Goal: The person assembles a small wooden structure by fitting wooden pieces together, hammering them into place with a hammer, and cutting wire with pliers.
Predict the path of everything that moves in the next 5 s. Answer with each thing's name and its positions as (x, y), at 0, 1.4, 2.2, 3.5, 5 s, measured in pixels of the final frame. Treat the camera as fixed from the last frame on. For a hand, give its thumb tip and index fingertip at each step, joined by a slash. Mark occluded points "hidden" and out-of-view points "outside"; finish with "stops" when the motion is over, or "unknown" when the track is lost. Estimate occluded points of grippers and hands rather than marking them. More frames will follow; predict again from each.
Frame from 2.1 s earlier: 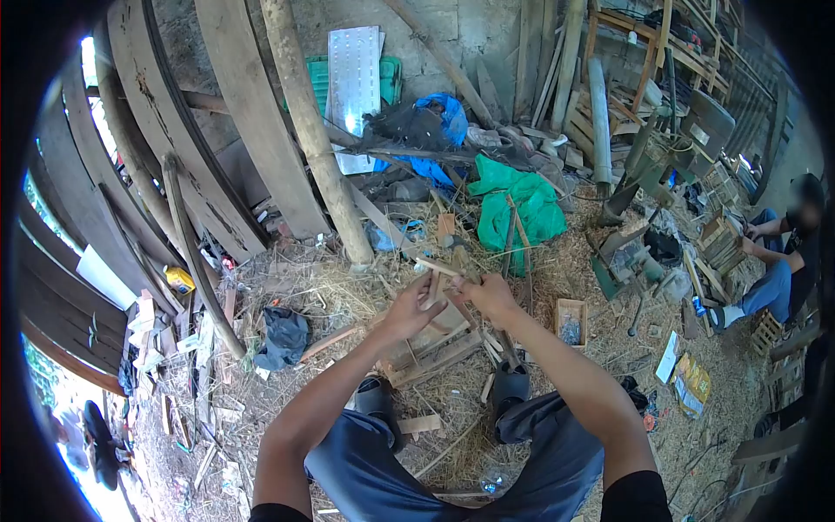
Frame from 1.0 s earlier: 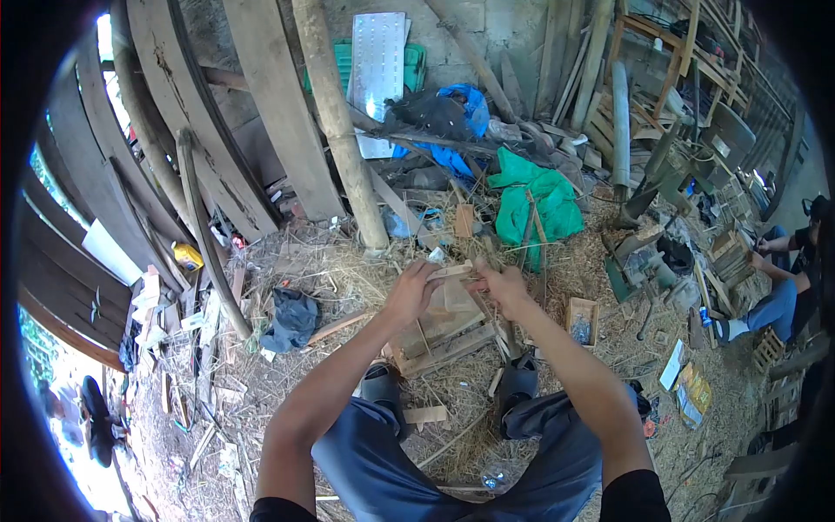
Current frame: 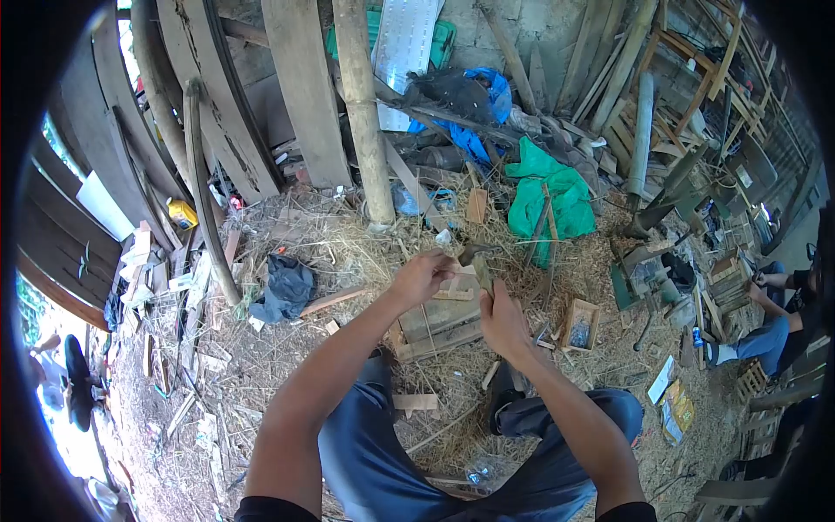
claw hammer with wooden handle: (484, 278) (478, 276) (503, 305) (492, 267) (496, 291)
left hand: (450, 275)/(453, 265) (449, 275)/(450, 261) (446, 273)/(452, 261) (452, 254)/(459, 247) (466, 290)/(469, 264)
right hand: (485, 295)/(491, 287) (480, 292)/(490, 288) (492, 313)/(481, 300) (490, 280)/(495, 272) (495, 295)/(502, 292)

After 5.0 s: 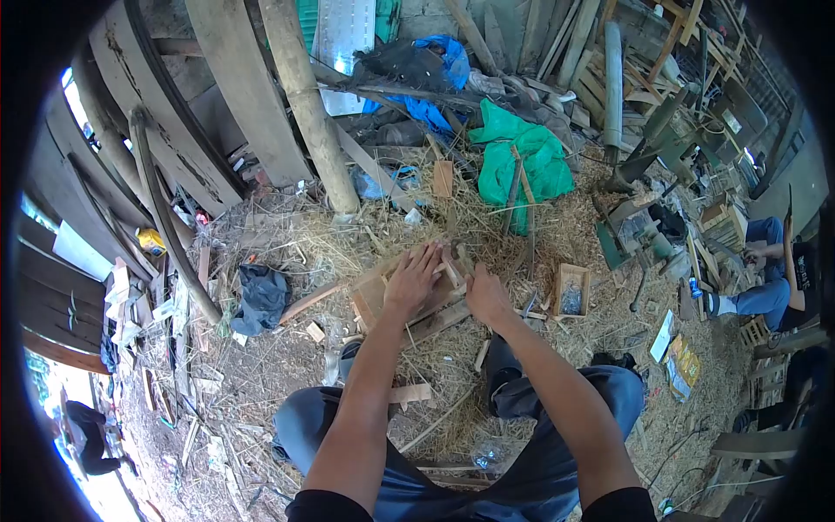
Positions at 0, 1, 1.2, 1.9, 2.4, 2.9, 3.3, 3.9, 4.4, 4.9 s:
small I-shaped wooden frame with wire bars: (441, 269) (443, 269) (433, 264) (424, 266) (428, 268) (429, 271) (433, 272) (423, 269) (427, 277) (427, 276)
left hand: (438, 275)/(438, 246) (438, 274)/(437, 247) (434, 271)/(432, 238) (426, 276)/(424, 235) (424, 276)/(427, 267) (431, 275)/(423, 266) (431, 275)/(431, 249) (422, 279)/(419, 252) (424, 290)/(423, 261) (421, 283)/(425, 256)

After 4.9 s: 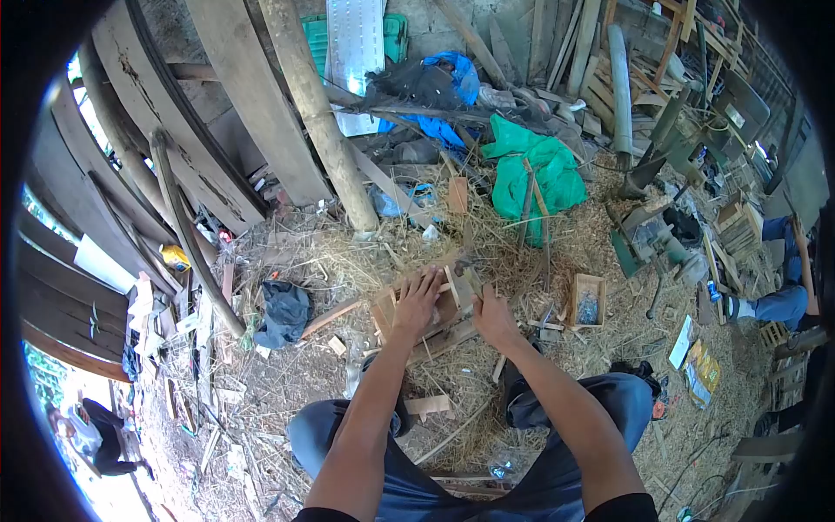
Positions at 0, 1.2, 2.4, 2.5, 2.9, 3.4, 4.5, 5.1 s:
small I-shaped wooden frame with wire bars: (442, 290) (440, 282) (465, 279) (461, 280) (436, 256) (417, 229) (419, 228) (437, 283)
claw hammer with wooden handle: (476, 283) (476, 284) (530, 239) (529, 241) (527, 232) (517, 247) (495, 266) (479, 278)
left hand: (436, 297)/(440, 271) (444, 294)/(438, 259) (459, 270)/(453, 244) (460, 269)/(456, 244) (443, 261)/(438, 238) (396, 203)/(395, 195) (374, 210)/(383, 195) (434, 279)/(426, 267)
right hand: (476, 297)/(485, 294) (470, 293)/(482, 291) (501, 228)/(511, 227) (500, 228)/(511, 226) (494, 224)/(509, 222) (490, 233)/(502, 237) (468, 253)/(478, 260) (478, 296)/(491, 294)

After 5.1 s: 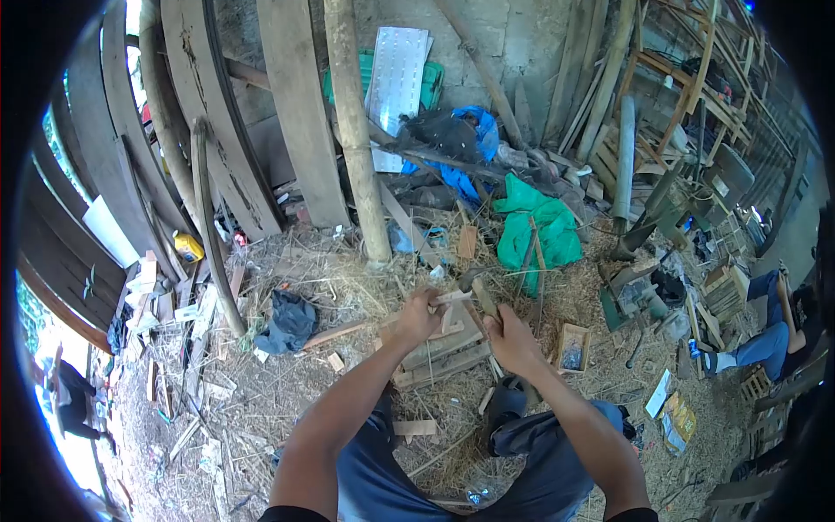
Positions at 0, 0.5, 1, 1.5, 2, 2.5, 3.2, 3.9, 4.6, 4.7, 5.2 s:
small I-shaped wooden frame with wire bars: (449, 311) (446, 317) (446, 319) (447, 317) (446, 317) (445, 317) (454, 312) (435, 302) (453, 326) (454, 327) (448, 323)
claw hammer with wooden handle: (489, 307) (473, 309) (469, 318) (468, 316) (477, 313) (476, 312) (512, 291) (494, 320) (508, 334) (505, 334) (475, 320)
left hand: (447, 307)/(440, 296) (444, 311)/(438, 298) (443, 311)/(437, 299) (444, 313)/(438, 300) (442, 315)/(435, 303) (440, 313)/(433, 302) (453, 283)/(439, 267) (431, 304)/(431, 294) (449, 333)/(452, 321) (450, 333)/(451, 324) (443, 325)/(440, 317)
right hand: (487, 320)/(497, 322) (476, 329)/(481, 312) (474, 335)/(481, 327) (472, 332)/(477, 320) (475, 332)/(482, 322) (475, 326)/(485, 323) (483, 302)/(498, 295) (481, 322)/(493, 328) (494, 343)/(502, 344) (491, 344)/(499, 345) (472, 329)/(480, 330)

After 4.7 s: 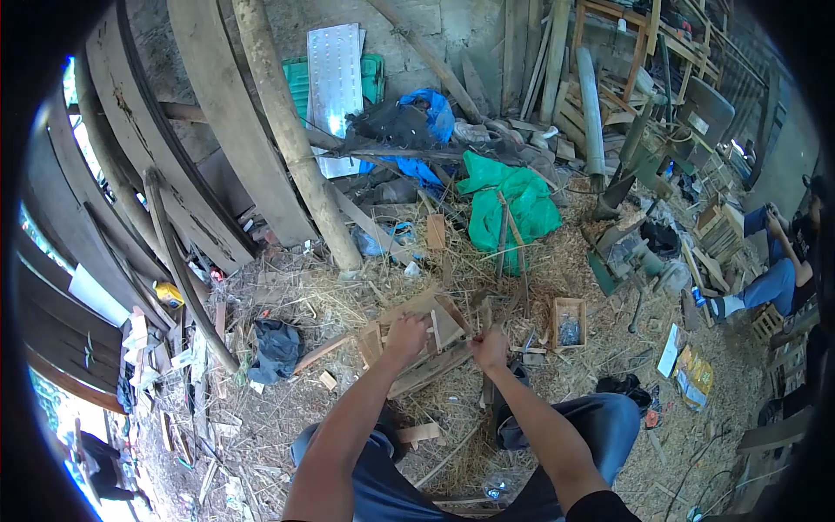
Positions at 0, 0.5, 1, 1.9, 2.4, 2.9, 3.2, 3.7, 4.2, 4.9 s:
small I-shaped wooden frame with wire bars: (431, 329) (424, 325) (424, 321) (424, 322) (425, 291) (411, 309) (401, 301) stops
claw hammer with wooden handle: (487, 326) (447, 320) (445, 321) (447, 321) (472, 293) (458, 296) (441, 292) (424, 306) (411, 303) (415, 301)
left hand: (427, 336)/(427, 326) (419, 328)/(414, 321) (417, 326)/(412, 320) (420, 324)/(418, 315) (428, 295)/(418, 293) (408, 310)/(406, 284) (397, 306)/(391, 292) stops
right hand: (473, 340)/(483, 338) (446, 330)/(455, 329) (445, 335)/(453, 335) (447, 333)/(456, 334) (451, 291)/(460, 295) (437, 293)/(446, 296) (434, 293)/(442, 299) (424, 319)/(434, 318) (414, 319)/(426, 317) (417, 319)/(427, 315)

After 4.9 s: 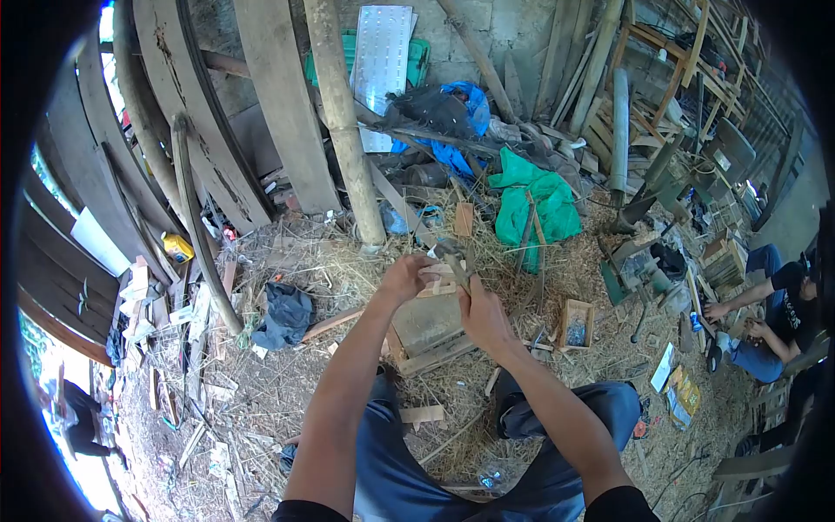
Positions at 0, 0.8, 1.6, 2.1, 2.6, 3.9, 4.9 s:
small I-shaped wooden frame with wire bars: (438, 277) (439, 277) (451, 262) (435, 267) (423, 311) hidden hidden
claw hammer with wooden handle: (461, 277) (497, 284) (504, 284) (486, 305) (478, 305) hidden hidden
small pliers: (539, 346) (539, 346) (539, 346) (539, 346) (539, 346) (666, 370) (647, 385)
left hand: (436, 278)/(432, 265) (432, 257)/(427, 255) (427, 234)/(429, 239) (425, 247)/(420, 242) (434, 297)/(430, 293) (655, 356)/(654, 351) (651, 375)/(655, 367)
right hand: (462, 294)/(470, 292) (491, 281)/(497, 290) (481, 281)/(492, 285) (484, 308)/(492, 308) (475, 333)/(474, 314) (694, 372)/(696, 366) (664, 383)/(665, 374)

